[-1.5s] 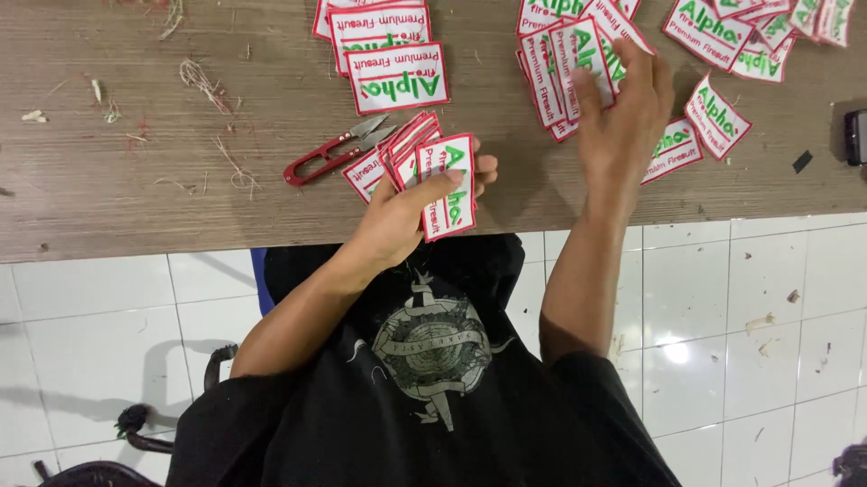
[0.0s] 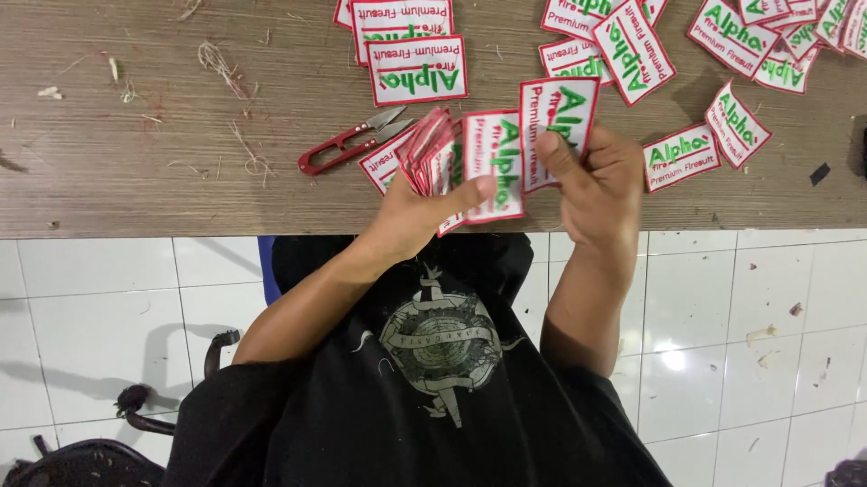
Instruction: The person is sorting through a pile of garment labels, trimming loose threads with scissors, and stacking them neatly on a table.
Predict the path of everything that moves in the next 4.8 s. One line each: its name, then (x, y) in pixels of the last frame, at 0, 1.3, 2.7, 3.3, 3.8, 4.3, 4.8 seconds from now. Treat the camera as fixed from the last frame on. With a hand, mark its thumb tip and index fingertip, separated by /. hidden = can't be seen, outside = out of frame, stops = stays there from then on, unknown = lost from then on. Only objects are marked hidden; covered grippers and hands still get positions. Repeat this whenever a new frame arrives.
thick stack of red-edged labels: (436, 162) (450, 191) (429, 160) (423, 158) stops
white Alpha label: (633, 51) (623, 57) (490, 143) (471, 144) (460, 144) (521, 151) (575, 132)
white Alpha label: hidden hidden (588, 121) (530, 136) (513, 142) (482, 169) (481, 167)
left hand: (492, 201)/(476, 137) (478, 233)/(492, 180) (495, 180)/(467, 149) (495, 176)/(467, 142) (499, 175)/(472, 138) (488, 183)/(464, 143) (479, 190)/(456, 149)
right hand: (537, 125)/(541, 135) (622, 65)/(664, 41) (621, 129)/(611, 162) (564, 129)/(563, 175) (547, 137)/(535, 168) (515, 159)/(531, 159) (609, 139)/(593, 138)

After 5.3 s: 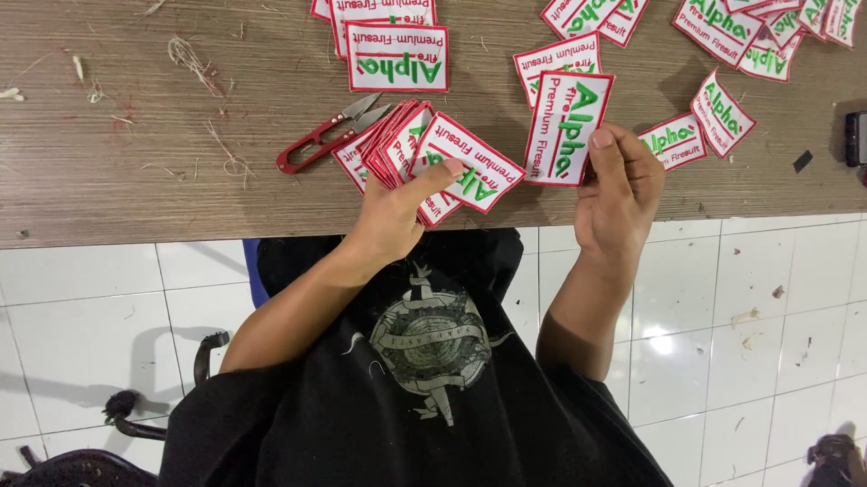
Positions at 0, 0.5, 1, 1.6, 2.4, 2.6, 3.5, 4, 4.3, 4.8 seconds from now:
thick stack of red-edged labels: (402, 153) (403, 152) (403, 152) (403, 152) (402, 153) (403, 153) (401, 154) (412, 155) (464, 144) (444, 164)
white Alpha label: (568, 129) (561, 133) (560, 136) (560, 138) (559, 140) (559, 140) (584, 156) (482, 162) (522, 150) (453, 168)
white Alpha label: (469, 162) (468, 163) (468, 163) (468, 163) (468, 164) (468, 163) (467, 163) (438, 147) hidden hidden
white Alpha label: (555, 61) (555, 61) (555, 61) (555, 61) (555, 61) (555, 61) (555, 61) (555, 61) (555, 61) (588, 61)
left hand: (457, 187)/(433, 146) (451, 190)/(430, 151) (457, 191)/(435, 149) (459, 192)/(434, 147) (452, 189)/(429, 148) (453, 188)/(429, 148) (458, 180)/(439, 147) (456, 160)/(441, 136) (499, 158)/(492, 140) (476, 162)/(481, 123)
right hand: (606, 138)/(593, 136) (603, 138)/(587, 136) (602, 140)/(584, 138) (604, 141)/(584, 144) (603, 142)/(585, 143) (603, 143)/(584, 144) (625, 149)/(605, 151) (509, 144)/(511, 133) (548, 144)/(549, 138) (551, 102)/(573, 72)

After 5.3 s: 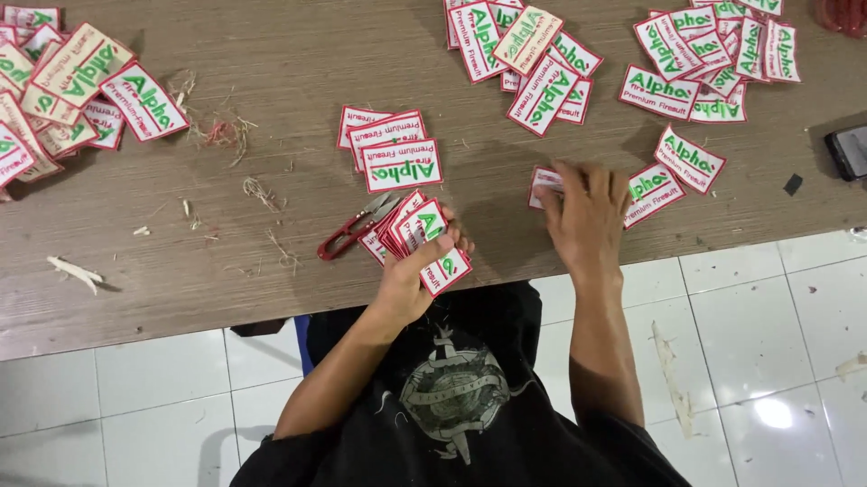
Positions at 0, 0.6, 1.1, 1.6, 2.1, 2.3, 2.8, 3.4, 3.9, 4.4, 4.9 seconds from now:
white Alpha label: (558, 189) (600, 191) stops
white Alpha label: (543, 93) (543, 93) (543, 93) (543, 93) (543, 93) (538, 89) (512, 152) (528, 158) (517, 166) (511, 180) (496, 234)
white Alpha label: (574, 101) (574, 101) (574, 101) (574, 101) (574, 101) (570, 97) (517, 123) stops
left hand: (457, 240)/(453, 212) (451, 233)/(451, 211) (448, 236)/(448, 214) (443, 236)/(446, 212) (446, 238)/(446, 212) (455, 239)/(459, 212) (466, 244)/(458, 202) (462, 244)/(457, 210) (432, 236)/(457, 199) (435, 238)/(455, 208) (469, 249)/(447, 207)
right hand: (539, 187)/(555, 167) (673, 408)/(559, 322) (577, 316)/(488, 293) (604, 392)/(483, 391) (474, 197)/(474, 175) (504, 162)/(525, 127) (497, 176)/(531, 158) (513, 181)/(558, 152) (514, 188)/(538, 155) (524, 167)/(526, 168) (513, 224)/(520, 235)

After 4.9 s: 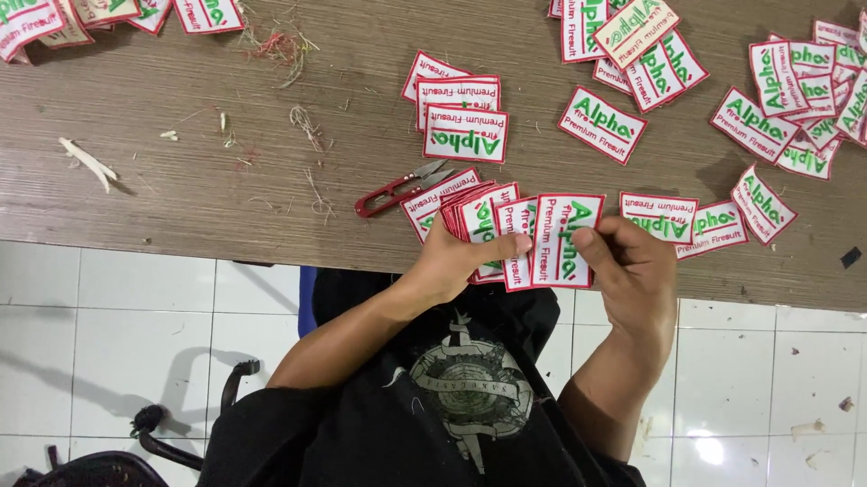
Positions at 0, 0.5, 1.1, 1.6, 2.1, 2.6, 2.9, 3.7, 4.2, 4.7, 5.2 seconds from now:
thick stack of red-edged labels: (481, 227) (480, 228) (481, 226) (498, 247) (502, 242) (493, 225) (484, 225) (467, 236) (474, 227) (451, 214) (438, 208)
white Alpha label: (601, 124) (601, 124) (601, 124) (601, 124) (601, 124) (559, 166) (513, 215) (473, 237) hidden hidden hidden
few overlapping Alpha labels: (665, 70) (665, 70) (665, 70) (665, 70) (665, 70) (665, 70) (665, 70) (621, 97) (599, 121) (552, 214) (557, 216)
left hand: (534, 249)/(517, 197) (530, 254)/(515, 202) (500, 234)/(508, 191) (514, 275)/(529, 222) (500, 231)/(523, 201) (518, 244)/(498, 163) (502, 242)/(481, 148) (479, 245)/(507, 185) (506, 248)/(507, 198) (502, 228)/(488, 180) (493, 221)/(479, 187)
right hand: (580, 232)/(583, 245) (569, 245)/(568, 246) (574, 236)/(580, 238) (478, 289)/(472, 209) (544, 236)/(547, 138) (574, 151)/(572, 146) (524, 201)/(536, 174) (601, 115)/(639, 96) (584, 141)/(609, 131) (514, 216)/(534, 196) (547, 210)/(562, 193)

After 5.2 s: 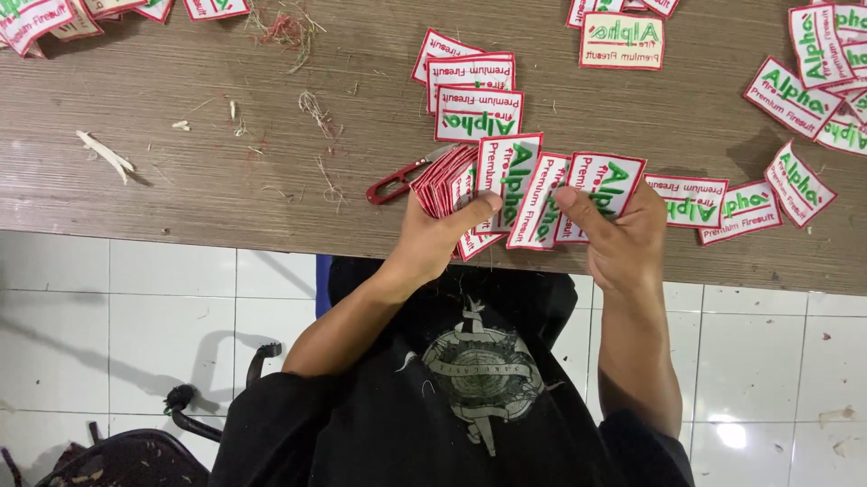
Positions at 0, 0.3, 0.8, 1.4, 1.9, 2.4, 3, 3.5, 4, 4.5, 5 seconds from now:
thick stack of red-edged labels: (451, 193) (456, 197) (454, 195) (464, 197) (490, 223) (498, 261) (489, 244) (473, 221) (477, 207) (477, 220) (489, 235)
Alpha label with cream back: (622, 41) (622, 41) (622, 41) (622, 41) (622, 41) (622, 41) (622, 41) (609, 95) (564, 204) (527, 228) (513, 242)
few overlapping Alpha labels: (576, 199) (574, 197) (558, 193) (586, 124) hidden hidden hidden hidden hidden hidden hidden
left hand: (508, 206)/(494, 171) (519, 214)/(505, 166) (506, 213)/(494, 169) (512, 216)/(494, 152) (531, 239)/(526, 188) (510, 270)/(521, 168) (514, 276)/(509, 163) (516, 246)/(480, 144) (523, 223)/(486, 139) (516, 241)/(512, 159) (522, 247)/(531, 190)
right hand: (565, 193)/(582, 175) (561, 190)/(580, 172) (609, 172)/(563, 179) (592, 159)/(604, 130) (513, 236)/(531, 165) (493, 309)/(484, 212) (595, 69)/(609, 5) (606, 85)/(613, 80) (557, 172)/(554, 169) (598, 168)/(550, 183) (480, 319)/(505, 168)

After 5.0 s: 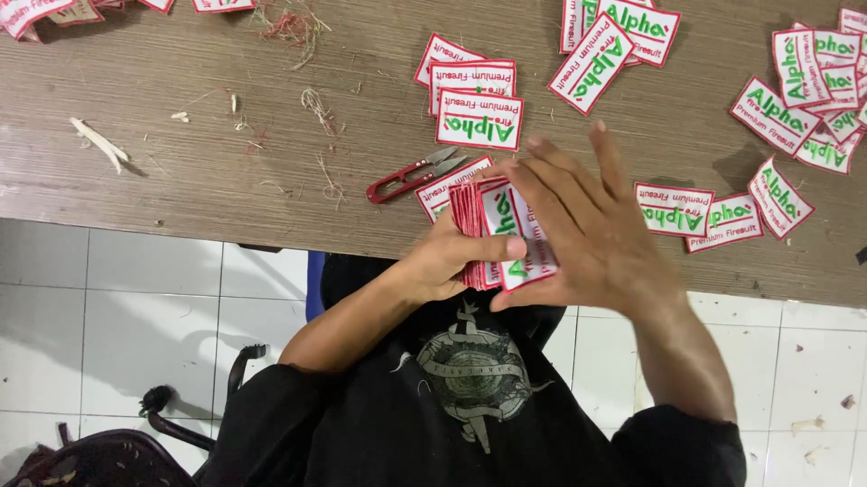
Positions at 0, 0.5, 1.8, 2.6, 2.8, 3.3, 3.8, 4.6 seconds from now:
thick stack of red-edged labels: (490, 233) (481, 242) (477, 201) (483, 219) (482, 218) stops
white Alpha label: (591, 64) (591, 64) (587, 133) (492, 217) (490, 217) (487, 224) (482, 224) hidden
white Alpha label: (642, 30) (642, 30) (642, 30) (631, 24) (651, 39) (641, 44) (650, 128) (577, 240)
white Alpha label: (574, 23) (574, 23) (574, 23) (574, 23) outside outside (560, 100) (560, 100)
white Alpha label: hidden hidden (613, 60) (613, 60) (613, 60) (604, 67) (575, 157) (575, 157)
left hand: (523, 246)/(531, 191) (516, 273)/(514, 155) (516, 218)/(480, 132) (505, 241)/(493, 155) (504, 236)/(500, 164) (503, 235)/(496, 171) (496, 232)/(490, 173) (516, 246)/(492, 150)
right hand: (480, 316)/(509, 168) (473, 262)/(485, 176) (615, 131)/(608, 131) (639, 28)/outside (657, 39)/(669, 11) (622, 64)/(631, 18) (630, 141)/(647, 142) (569, 236)/(571, 240)

